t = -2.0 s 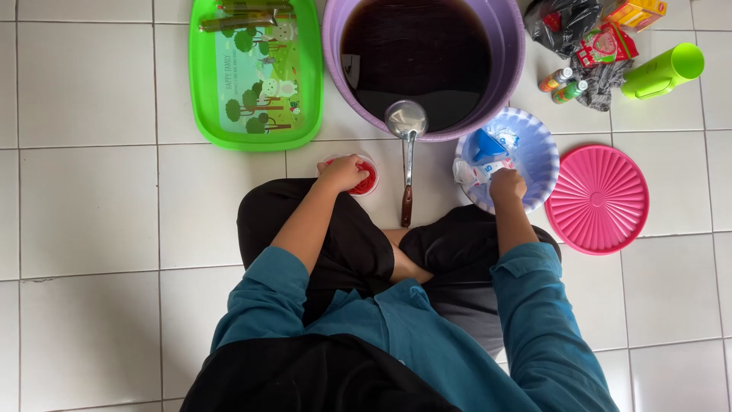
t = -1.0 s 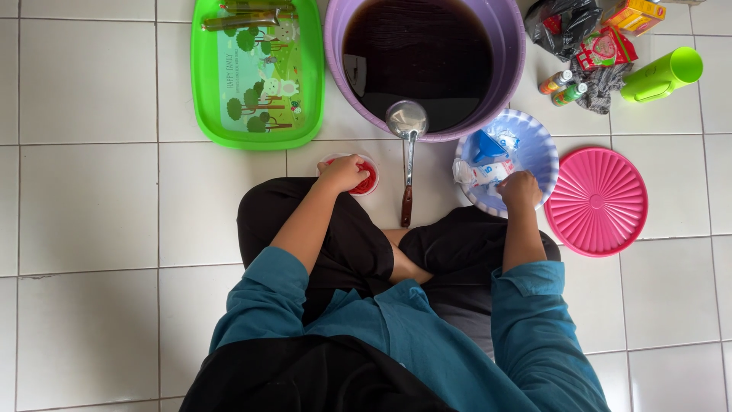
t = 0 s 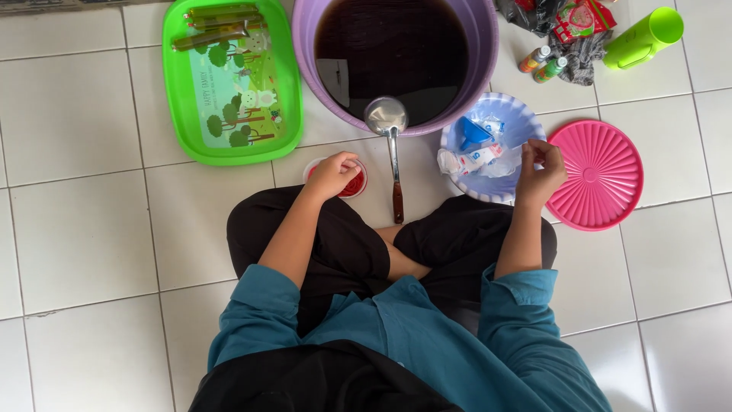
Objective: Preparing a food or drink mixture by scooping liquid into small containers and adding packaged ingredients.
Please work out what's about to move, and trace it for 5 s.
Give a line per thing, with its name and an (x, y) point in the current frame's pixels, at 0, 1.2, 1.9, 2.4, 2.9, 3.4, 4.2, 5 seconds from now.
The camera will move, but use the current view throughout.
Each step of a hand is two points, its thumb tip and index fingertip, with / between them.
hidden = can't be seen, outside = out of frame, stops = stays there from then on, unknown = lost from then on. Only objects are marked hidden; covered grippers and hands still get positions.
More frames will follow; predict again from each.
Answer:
blue plastic funnel: (472, 134) (472, 134) (472, 134) (472, 134) (472, 134) (485, 118) (387, 124) (381, 136)
narrow clear plastic bag: (504, 161) (351, 214) (376, 200) (383, 186) (375, 187) (374, 177) (365, 182) (375, 186)
left hand: (359, 170)/(357, 158) (330, 140)/(344, 134) (374, 191)/(391, 157) (388, 171)/(387, 170) (384, 168)/(382, 165) (380, 166)/(373, 161) (378, 164)/(365, 159) (378, 166)/(373, 160)
right hand: (527, 147)/(531, 144) (362, 259)/(361, 258) (374, 197)/(388, 177) (407, 172)/(412, 164) (470, 144)/(489, 117) (489, 131)/(491, 128) (404, 128)/(401, 124) (396, 138)/(395, 134)

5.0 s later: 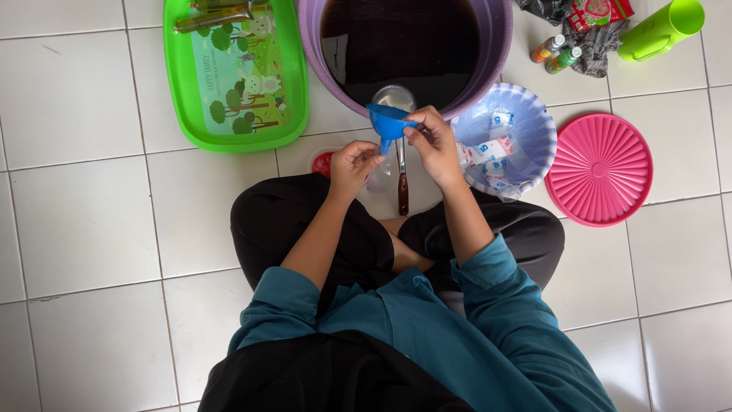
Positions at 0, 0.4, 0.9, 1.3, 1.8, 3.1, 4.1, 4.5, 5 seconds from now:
blue plastic funnel: (389, 124) (374, 136) (358, 130) (336, 124) (330, 117) (336, 117) (345, 116) stops
steel ladle with brown handle: (400, 151) (400, 151) (400, 151) (397, 141) (421, 117) (452, 107) (396, 76) (410, 44) (474, 73)
left hand: (385, 155)/(379, 148) (378, 156)/(374, 153) (365, 144)/(360, 139) (345, 136)/(339, 139) (346, 134)/(341, 136) (350, 134)/(345, 133) (356, 134)/(350, 135) (352, 131)/(349, 132) (355, 133)/(349, 128)
right hand: (404, 126)/(403, 122) (380, 157)/(378, 158) (424, 156)/(433, 146) (388, 206)/(376, 183) (438, 166)/(426, 140) (486, 137)/(480, 128) (397, 95)/(398, 88) (413, 59)/(417, 48) (471, 57)/(475, 54)

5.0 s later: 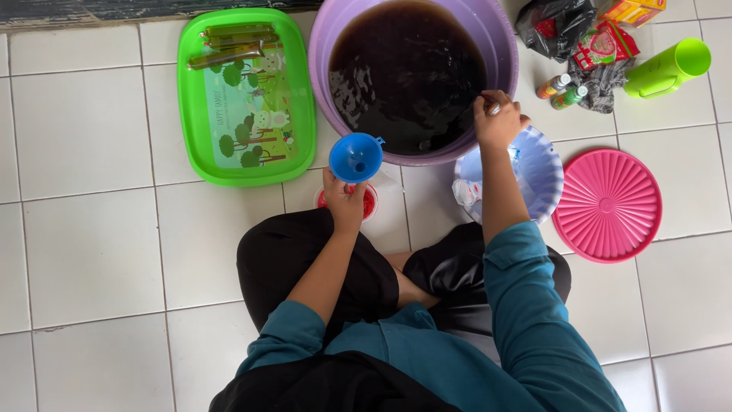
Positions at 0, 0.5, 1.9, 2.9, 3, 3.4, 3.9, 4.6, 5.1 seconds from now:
blue plastic funnel: (356, 158) (360, 160) (360, 161) (363, 163) (365, 163) (374, 155) (380, 145) (374, 155) (364, 159)
steel ladle with brown handle: (482, 113) (471, 150) (458, 118) (443, 149) (444, 149) (463, 131) (464, 137) (425, 181) (414, 188)
left hand: (363, 175)/(358, 169) (368, 177)/(363, 173) (367, 179)/(362, 176) (369, 181)/(363, 175) (370, 181)/(364, 175) (375, 172)/(370, 163) (380, 164)/(374, 156) (376, 167)/(371, 159) (371, 166)/(366, 160)
right hand: (478, 99)/(482, 96) (464, 146)/(460, 145) (474, 155)/(472, 142) (444, 173)/(449, 162) (448, 169)/(454, 160) (477, 154)/(485, 146) (500, 164)/(506, 155) (449, 233)/(455, 220) (432, 241)/(436, 230)

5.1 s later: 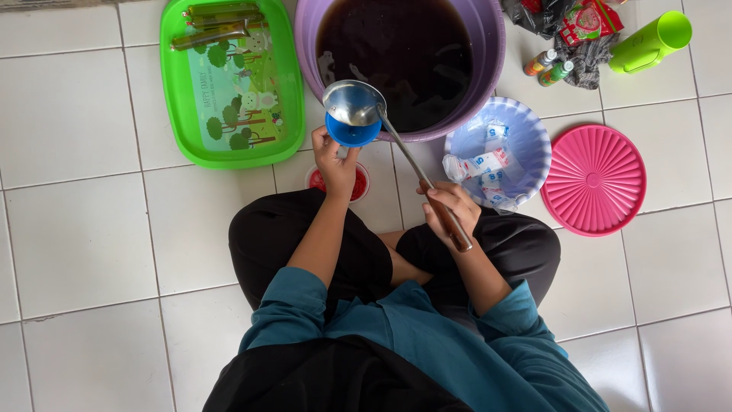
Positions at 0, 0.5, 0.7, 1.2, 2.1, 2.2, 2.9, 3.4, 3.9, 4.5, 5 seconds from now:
steel ladle with brown handle: (403, 149) (404, 151) (434, 118) (426, 108) (430, 108) (432, 106) (450, 97) (429, 120) (413, 140) (400, 154) (435, 102)
right hand: (422, 202)/(425, 191) (424, 204)/(422, 191) (453, 173)/(454, 160) (439, 124)/(437, 117) (437, 121)/(442, 115) (440, 119)/(445, 113) (468, 109)/(472, 104) (451, 136)/(455, 129) (427, 167)/(432, 160) (412, 192)/(409, 190) (437, 139)/(436, 129)

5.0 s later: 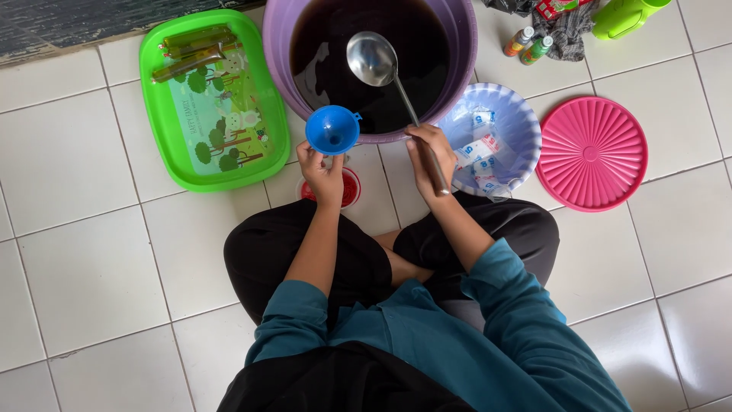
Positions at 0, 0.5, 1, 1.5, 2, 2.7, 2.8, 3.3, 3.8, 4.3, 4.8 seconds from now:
blue plastic funnel: (332, 130) (335, 130) (329, 128) (331, 134) (335, 132) (336, 125) (339, 123) (336, 124) (343, 122) (356, 125) (343, 139)
steel ladle with brown handle: (405, 101) (384, 123) stops
red printed ingredient packet: (560, 6) (560, 6) (560, 6) (560, 6) (560, 6) outside outside outside outside (448, 164) (370, 274)
left hand: (340, 145)/(334, 142) (343, 143)/(336, 141) (338, 144)/(331, 136) (337, 146)/(334, 147) (343, 144)/(335, 138) (341, 137)/(337, 136) (343, 136)/(341, 136) (341, 136)/(340, 137) (345, 135)/(344, 137) (360, 143)/(355, 138) (350, 154)/(342, 148)
right hand: (410, 138)/(407, 129) (395, 151)/(383, 138) (407, 151)/(388, 133) (404, 192)/(404, 166) (514, 89)/(520, 68) outside outside outside (589, 2)/(612, 5) (461, 155)/(457, 155) (389, 249)/(387, 251)

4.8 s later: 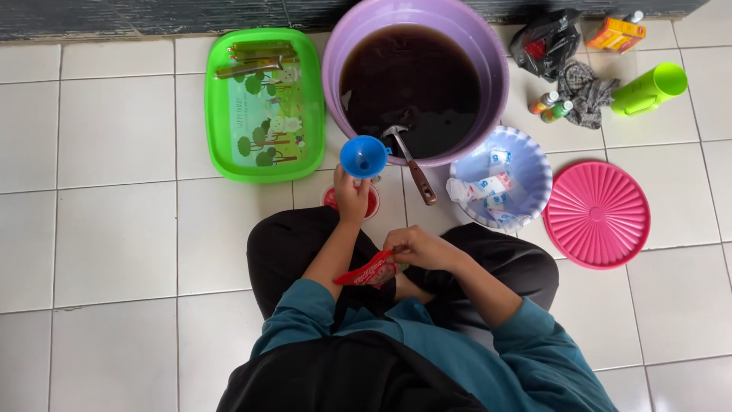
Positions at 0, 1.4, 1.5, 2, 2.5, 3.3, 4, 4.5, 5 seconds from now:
steel ladle with brown handle: (405, 153) (405, 153) (405, 153) (415, 145) (434, 143) (445, 138) (439, 146) (441, 148) (448, 148)
right hand: (386, 260)/(385, 261) (466, 175)/(472, 168) (461, 177)/(468, 173) (416, 187)/(415, 166) (442, 164)/(443, 155) (452, 166)/(454, 159) (449, 168)/(452, 162) (455, 163)/(457, 158) (467, 163)/(468, 161)

